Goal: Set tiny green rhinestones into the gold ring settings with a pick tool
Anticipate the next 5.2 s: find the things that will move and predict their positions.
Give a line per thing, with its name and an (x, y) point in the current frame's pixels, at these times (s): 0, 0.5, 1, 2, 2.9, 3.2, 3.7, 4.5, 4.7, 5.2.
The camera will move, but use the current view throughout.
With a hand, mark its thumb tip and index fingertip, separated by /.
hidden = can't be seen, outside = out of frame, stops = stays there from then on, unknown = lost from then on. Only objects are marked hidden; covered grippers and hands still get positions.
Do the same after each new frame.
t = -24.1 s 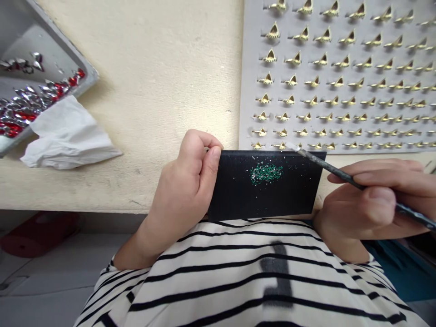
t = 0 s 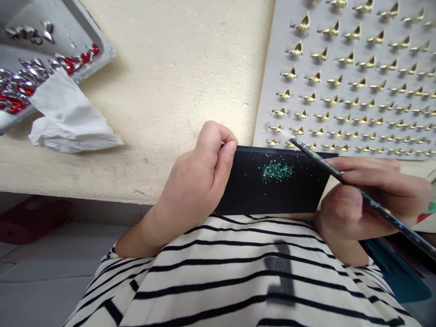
long dark pick tool with white tip: hidden hidden (363, 184) (362, 184) (397, 185) (411, 195) (422, 204) (405, 207) (403, 212) (397, 221)
black board with green rhinestones: (274, 181) (274, 180) (274, 181) (274, 181) (278, 183) (280, 183) (290, 190) (296, 187) stops
left hand: (230, 146)/(233, 153) (230, 147)/(233, 152) (230, 147)/(233, 152) (230, 147)/(233, 154) (231, 147)/(233, 151) (231, 147)/(232, 152) (241, 155)/(241, 159) (248, 153)/(248, 156) stops

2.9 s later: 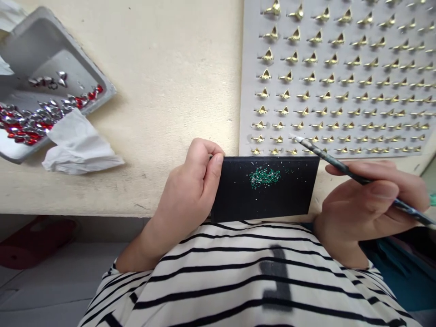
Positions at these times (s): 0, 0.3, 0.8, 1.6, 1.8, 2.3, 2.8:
long dark pick tool with white tip: (364, 183) (381, 191) (394, 198) (382, 202) (380, 207) (377, 216) (378, 218)
black board with green rhinestones: (265, 188) (267, 188) (279, 194) (284, 191) stops
left hand: (219, 158)/(222, 162) (220, 158)/(221, 162) (230, 164)/(231, 168) (237, 162)/(237, 165) stops
right hand: (387, 187)/(361, 166) (424, 210)/(414, 189) (423, 205)/(393, 184) (380, 191)/(353, 180) (378, 194)/(351, 184) (368, 200)/(342, 188) (362, 199)/(344, 186)

